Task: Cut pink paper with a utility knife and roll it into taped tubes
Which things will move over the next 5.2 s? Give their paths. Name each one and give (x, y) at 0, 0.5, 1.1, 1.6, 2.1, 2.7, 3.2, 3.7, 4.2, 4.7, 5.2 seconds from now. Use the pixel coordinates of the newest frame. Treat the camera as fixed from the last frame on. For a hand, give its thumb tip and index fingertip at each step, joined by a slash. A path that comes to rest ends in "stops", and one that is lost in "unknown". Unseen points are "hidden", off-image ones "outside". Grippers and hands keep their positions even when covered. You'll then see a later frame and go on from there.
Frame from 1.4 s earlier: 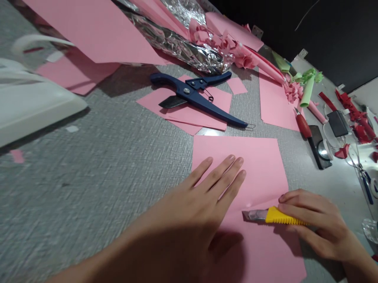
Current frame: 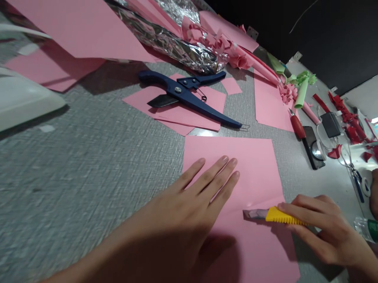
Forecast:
yellow utility knife: (280, 216) (282, 216) (285, 214) (289, 212) (294, 211) (297, 210) (299, 208) (301, 207) (304, 206) (308, 204) (314, 202)
left hand: (225, 224)/(241, 178) (220, 223)/(240, 178) (226, 226)/(240, 178) (233, 230)/(239, 177) (233, 233)/(240, 177) (232, 229)/(240, 176) (232, 231)/(239, 177) (232, 229)/(240, 177) (234, 230)/(241, 175) stops
right hand: (293, 222)/(277, 209) (296, 220)/(278, 206) (298, 221)/(282, 207) (302, 219)/(285, 207) (307, 218)/(290, 204) (307, 216)/(292, 203) (309, 216)/(294, 204) (311, 214)/(296, 201) (313, 212)/(298, 199) (315, 211)/(301, 198) (319, 209)/(306, 198)

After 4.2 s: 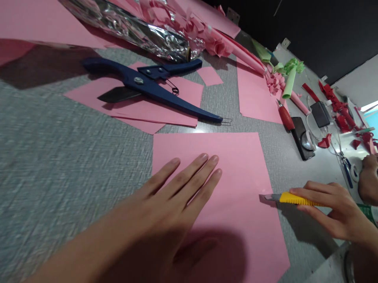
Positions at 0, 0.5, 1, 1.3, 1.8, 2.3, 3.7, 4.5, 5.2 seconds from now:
yellow utility knife: (293, 199) (297, 196) (302, 194) (304, 194) (287, 165) (297, 176) stops
pink paper sheet: (217, 204) (217, 204) (218, 205) (218, 206) (230, 215) (228, 216) outside (214, 169) (204, 149)
left hand: (219, 230)/(225, 173) (221, 230)/(224, 172) (221, 232)/(228, 173) (210, 225)/(226, 174) (214, 231)/(222, 168) (213, 228)/(218, 162) outside (191, 164)/(195, 137) (162, 164)/(175, 136)
right hand: (302, 204)/(287, 192) (304, 202)/(290, 191) (308, 200)/(295, 190) (311, 200)/(300, 189) (286, 171)/(284, 156) (244, 205)/(237, 177) outside (231, 146)/(231, 133) (223, 149)/(223, 144)

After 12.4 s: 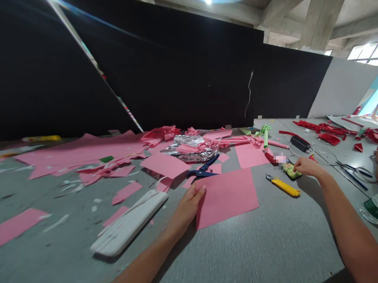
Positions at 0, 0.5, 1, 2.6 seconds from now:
right hand: (299, 171)/(294, 173) (294, 163)/(290, 167) (248, 175)/(248, 165) (301, 167)/(297, 169)

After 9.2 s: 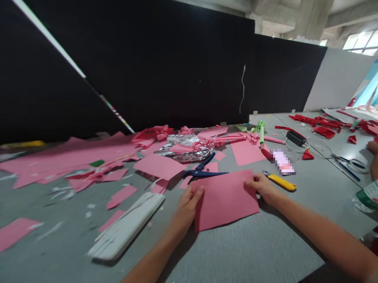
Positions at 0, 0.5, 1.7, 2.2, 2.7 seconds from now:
pink paper sheet: (226, 200) (230, 203) (226, 186) (229, 185) (230, 190)
left hand: (208, 185)/(205, 190) (206, 186)/(210, 183) (205, 188)/(207, 182) (220, 209)/(222, 206) (219, 216)/(223, 220)
right hand: (241, 179)/(240, 179) (243, 182)/(244, 184) (246, 180)/(243, 178) (242, 185)/(242, 188) (241, 189)/(242, 193)

